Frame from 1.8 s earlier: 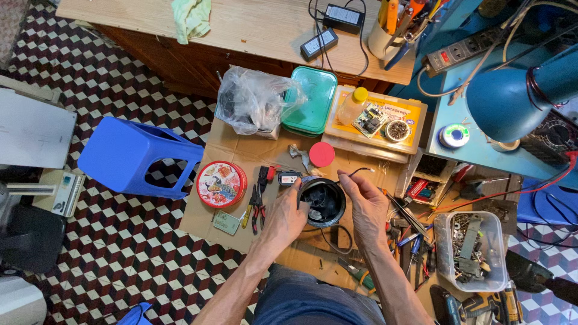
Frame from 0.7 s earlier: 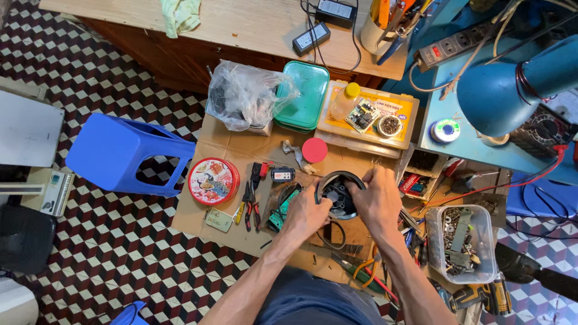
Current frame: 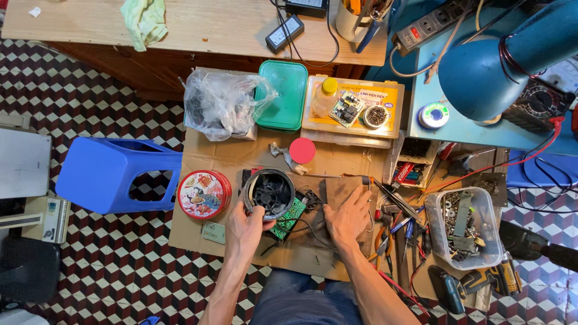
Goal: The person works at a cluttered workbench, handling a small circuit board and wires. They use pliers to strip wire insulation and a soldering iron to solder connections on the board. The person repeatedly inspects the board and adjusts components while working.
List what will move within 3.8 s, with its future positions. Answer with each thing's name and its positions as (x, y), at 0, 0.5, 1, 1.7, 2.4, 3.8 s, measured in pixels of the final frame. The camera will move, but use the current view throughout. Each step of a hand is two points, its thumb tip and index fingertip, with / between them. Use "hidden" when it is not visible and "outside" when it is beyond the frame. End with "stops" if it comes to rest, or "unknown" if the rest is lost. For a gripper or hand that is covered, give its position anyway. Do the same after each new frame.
round black housing with wire: (269, 193) (343, 191) hidden hidden hidden hidden
brown wooden block: (350, 204) (424, 227) (351, 211) (331, 214) hidden (378, 210)
green circuit board with black cables: (288, 218) (288, 218) (288, 216) (284, 216) (325, 208) (319, 172)
black plastic adapter case half: (299, 205) (299, 205) (291, 211) (285, 216) (352, 211) (473, 223)
left hand: (260, 205)/(260, 195) (329, 196)/(323, 175) (305, 234)/(300, 216) (282, 244)/(257, 212) (331, 269)/(309, 203) (328, 188)/(342, 183)
right hand: (324, 207)/(363, 186) (404, 232)/(462, 218) (358, 230)/(357, 185) (332, 235)/(340, 195) (411, 246)/(368, 198) (483, 223)/(458, 208)

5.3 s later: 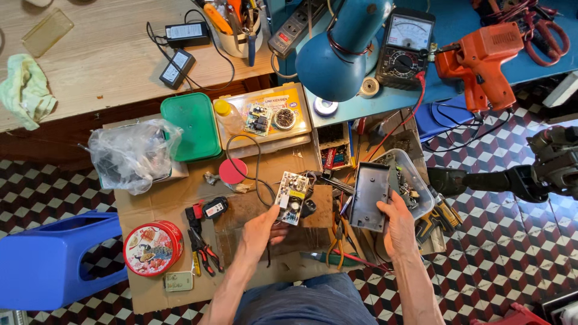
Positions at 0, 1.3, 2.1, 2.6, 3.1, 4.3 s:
black plastic adapter case half: (370, 196) (185, 138) stops
green and white toothbrush: hidden hidden (275, 173) (284, 163) (274, 215) (261, 272)
left hand: (276, 207)/(284, 219) (216, 218)/(206, 207) (244, 257)/(238, 251) (236, 262)/(231, 252) (258, 213)/(260, 197) (237, 298)/(240, 278)
right hand: (381, 204)/(383, 188) (298, 173)/(285, 157) (288, 178)/(281, 169) (303, 163)/(297, 157) (296, 237)/(292, 216) (303, 263)/(302, 252)

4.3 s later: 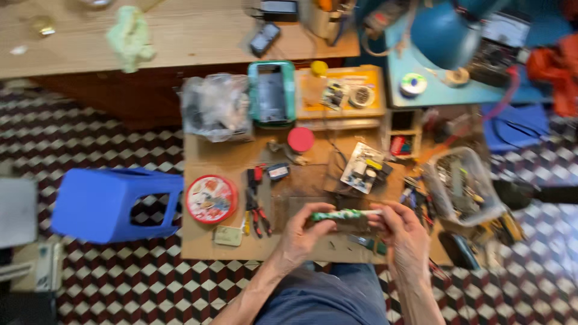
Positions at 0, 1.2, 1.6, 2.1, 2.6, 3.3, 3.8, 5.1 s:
green circuit board with black cables: (363, 168) (363, 168) (363, 168) (368, 162) (369, 164) (382, 165) (374, 169) (357, 154)
green and white toothbrush: (343, 215) (234, 163) stops
left hand: (331, 225)/(333, 209) (252, 180)/(252, 173) (367, 184)/(351, 155) (368, 175)/(362, 153) (370, 174)/(365, 156) (387, 178)/(383, 148) (372, 178)/(371, 162) (346, 150)/(368, 157)
right hand: (390, 209)/(386, 203) (387, 232)/(380, 228) (404, 180)/(404, 173) (392, 169)/(395, 160) (395, 176)/(400, 164) (395, 180)/(399, 164) (393, 177)/(397, 163) (416, 173)/(418, 163)

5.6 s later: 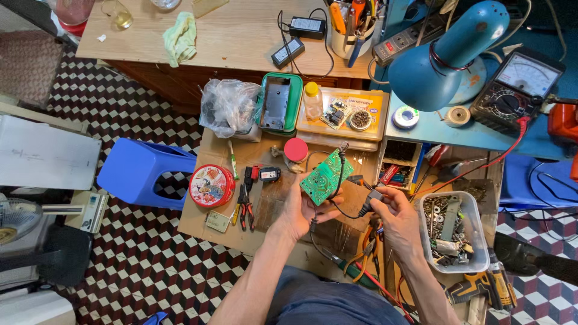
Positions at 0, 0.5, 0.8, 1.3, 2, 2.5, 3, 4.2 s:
green circuit board with black cables: (326, 178) (336, 182) (342, 182) (341, 181) (338, 184) stops
left hand: (307, 172)/(332, 180) (333, 193)/(326, 177) (338, 200)/(333, 171) (332, 204)/(335, 174) (329, 207)/(330, 177) (331, 207)/(325, 179) (331, 211)/(324, 181) (330, 215)/(326, 181)
right hand: (373, 200)/(376, 188) (371, 194)/(373, 186) (384, 180)/(372, 176) (372, 185)/(367, 184) (365, 187)/(364, 188) (365, 188)/(360, 185) (359, 194)/(360, 185) (354, 194)/(356, 187)

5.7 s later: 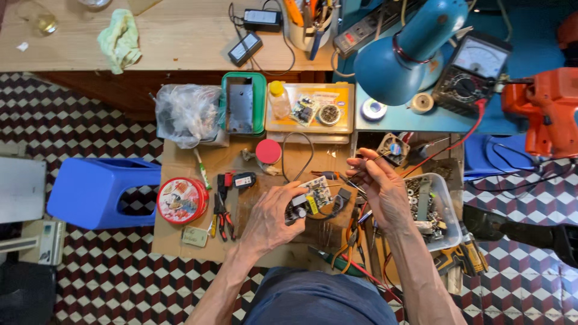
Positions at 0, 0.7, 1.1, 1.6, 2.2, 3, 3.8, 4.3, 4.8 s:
green circuit board with black cables: (309, 199) (307, 196) (306, 194) (323, 196) (324, 194) (306, 191) (287, 200) stops
left hand: (299, 220)/(301, 190) (298, 218)/(300, 191) (299, 217)/(301, 187) (309, 224)/(326, 201) (334, 231)/(299, 180) (308, 209)/(289, 184) (265, 203)/(291, 208) (266, 198)/(294, 201) (266, 197)/(296, 198)
right hand: (371, 164)/(361, 153) (353, 180)/(344, 168) (341, 184)/(332, 174) (333, 175)/(333, 183) (347, 174)/(344, 173) (358, 174)/(351, 171) (353, 167)/(343, 161) (347, 172)/(338, 167) (347, 172)/(337, 167)

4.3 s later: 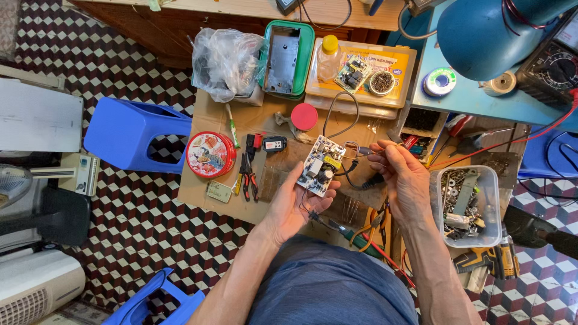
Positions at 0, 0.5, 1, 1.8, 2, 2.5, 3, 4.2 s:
green circuit board with black cables: (321, 166) (322, 166) (325, 165) (328, 164) (328, 164) (328, 162) (325, 165) (339, 160)
left hand: (298, 164)/(327, 172) (298, 163)/(329, 169) (304, 161)/(334, 169) (307, 161)/(336, 170) (307, 162)/(336, 170) (309, 161)/(331, 165) (313, 167)/(322, 166) (328, 183)/(327, 163)
right hand: (392, 149)/(381, 142) (392, 149)/(381, 142) (394, 152)/(383, 146) (394, 154)/(383, 148) (393, 155)/(382, 149) (340, 221)/(338, 200) (370, 212)/(364, 219) (362, 232)/(358, 238)

